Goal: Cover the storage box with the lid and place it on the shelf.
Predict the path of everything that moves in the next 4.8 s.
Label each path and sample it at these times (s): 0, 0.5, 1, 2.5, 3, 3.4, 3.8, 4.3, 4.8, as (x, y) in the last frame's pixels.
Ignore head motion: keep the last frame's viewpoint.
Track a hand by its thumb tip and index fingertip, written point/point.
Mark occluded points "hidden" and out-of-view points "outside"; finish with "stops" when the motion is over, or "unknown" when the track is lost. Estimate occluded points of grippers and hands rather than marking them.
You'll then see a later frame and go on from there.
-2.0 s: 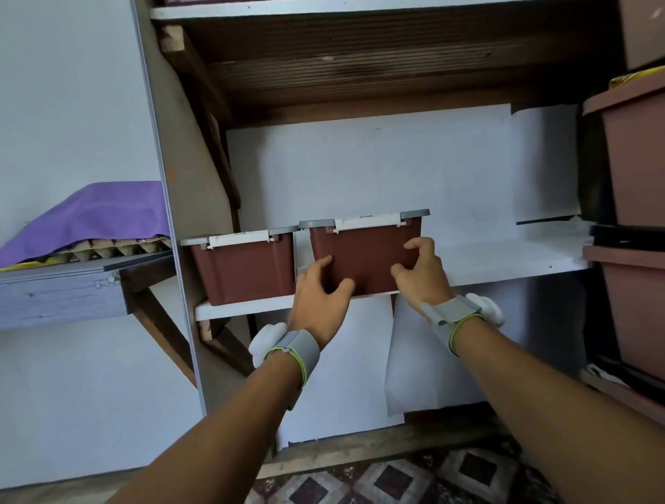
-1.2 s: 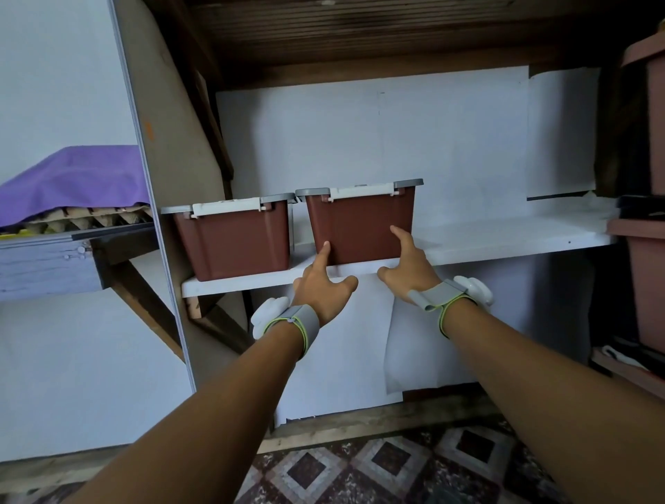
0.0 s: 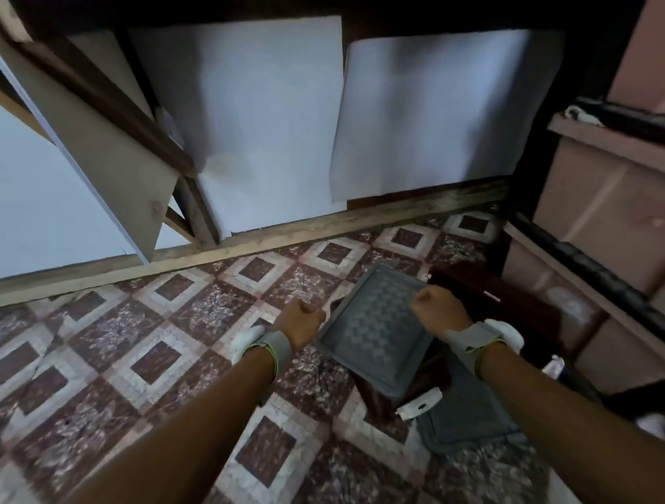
maroon storage box with white latches: (403, 393) (403, 393) (392, 397) (273, 429) (224, 412) (217, 424) (253, 419) (252, 431) (250, 454)
gray lid with woven pattern: (378, 326) (384, 330) (371, 332) (235, 380) (185, 350) (156, 377) (138, 395) (154, 398) (192, 385)
left hand: (323, 313)/(308, 323) (360, 358)/(359, 371) (343, 365)/(354, 366) (199, 420)/(204, 427) (157, 405)/(165, 391) (136, 438)/(141, 422) (134, 454)/(140, 434) (148, 452)/(150, 434) (164, 431)/(167, 420)
right hand: (411, 301)/(417, 314) (430, 340)/(438, 350) (423, 351)/(424, 347) (310, 422)/(312, 425) (287, 366)/(282, 354) (297, 389)/(295, 375) (352, 439)/(343, 424) (344, 382)/(364, 368) (342, 422)/(350, 378)

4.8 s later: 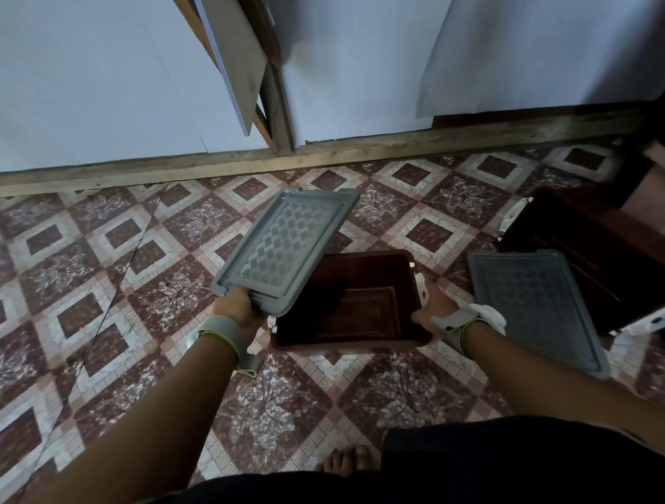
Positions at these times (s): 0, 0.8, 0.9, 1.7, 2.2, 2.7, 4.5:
maroon storage box with white latches: (349, 303) (349, 354) (349, 354) (349, 354) (349, 354) hidden hidden
gray lid with woven pattern: (286, 247) (336, 233) (335, 229) (347, 302) (347, 315) (357, 318) (356, 321)
left hand: (252, 291)/(254, 282) (262, 244)/(268, 249) (263, 240)/(269, 248) (275, 304)/(275, 298) (275, 323)/(271, 312) (288, 316)/(277, 306) (300, 324)/(301, 272)
right hand: (412, 316)/(424, 281) (420, 211)/(415, 226) (422, 221)/(417, 231) (412, 287)/(432, 308) (410, 298)/(426, 307) (420, 296)/(438, 312) (408, 296)/(413, 264)

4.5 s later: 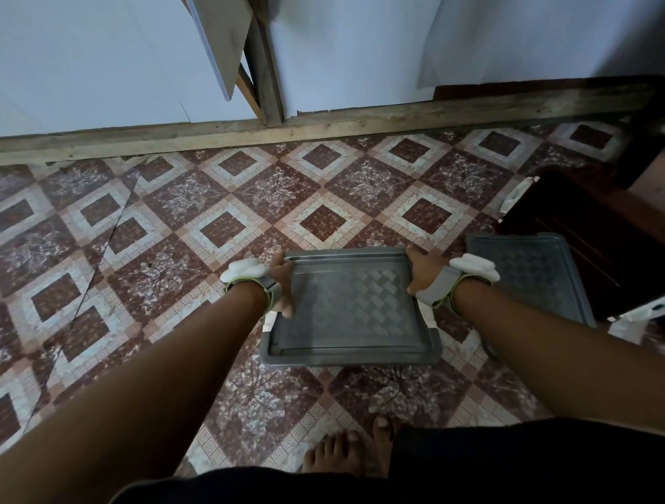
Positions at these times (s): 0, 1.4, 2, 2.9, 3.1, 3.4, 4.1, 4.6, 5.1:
gray lid with woven pattern: (349, 307) outside hidden hidden hidden hidden hidden hidden hidden
right hand: (404, 281)/(411, 247) outside unknown

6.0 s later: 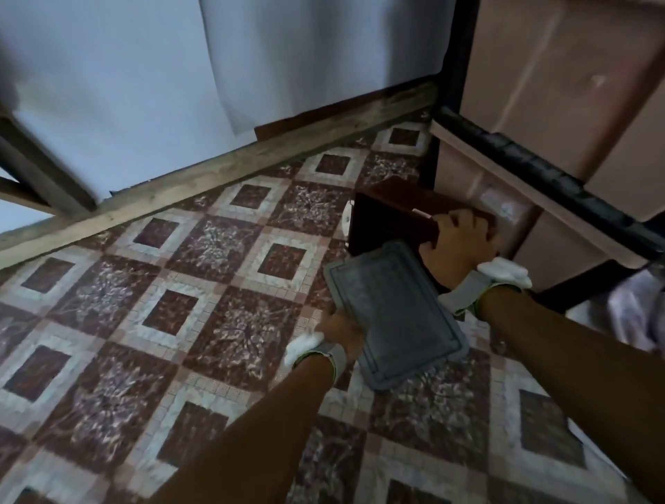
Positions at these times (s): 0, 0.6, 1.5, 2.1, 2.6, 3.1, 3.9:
maroon storage box with white latches: (410, 223) (386, 257) (211, 348) (209, 406) (225, 403) (229, 401) (256, 446)
gray lid with woven pattern: (395, 314) (332, 339) outside (33, 450) (63, 431) (101, 450) (99, 482)
left hand: (360, 319)/(346, 315) (310, 375)/(300, 358) outside outside outside (39, 426)/(36, 441) (73, 398)/(66, 408)
right hand: (429, 243)/(440, 224) (399, 236)/(410, 234) (263, 279)/(273, 294) (229, 328)/(241, 322) (269, 380)/(303, 337) (234, 385)/(268, 345) (182, 327)/(206, 329)

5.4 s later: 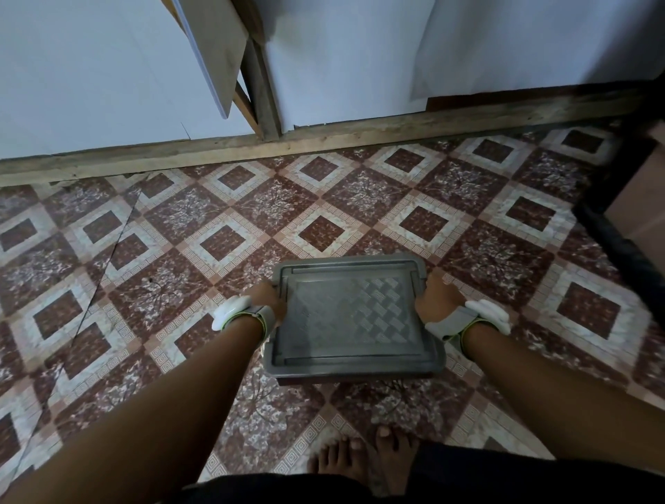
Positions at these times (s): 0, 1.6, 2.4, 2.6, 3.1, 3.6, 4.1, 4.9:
maroon storage box with white latches: (353, 379) hidden hidden hidden hidden hidden hidden (401, 72)
gray lid with woven pattern: (351, 316) (362, 325) (360, 325) (360, 324) (360, 326) (358, 324) (363, 305) outside
left hand: (278, 297)/(272, 303) (284, 315)/(278, 331) (317, 341)/(297, 274) (316, 371)/(301, 280) (318, 401)/(313, 295) (335, 338)/(299, 285) (288, 280)/(280, 303) outside
right hand: (421, 295)/(431, 283) (432, 293)/(437, 304) (402, 319)/(410, 258) (404, 337)/(406, 265) (416, 366)/(408, 284) (390, 316)/(414, 277) (436, 265)/(437, 298) outside

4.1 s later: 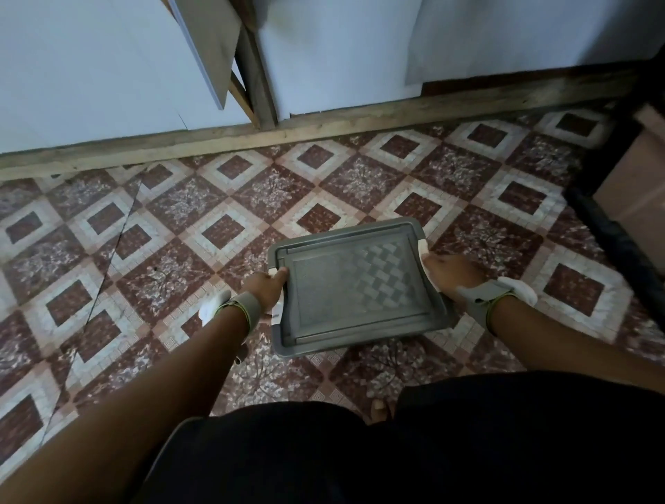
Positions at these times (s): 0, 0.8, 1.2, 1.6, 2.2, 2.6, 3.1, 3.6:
gray lid with woven pattern: (356, 286) outside hidden hidden hidden hidden hidden hidden
left hand: (285, 263)/(278, 285) outside unknown
right hand: (425, 247)/(426, 278) outside unknown

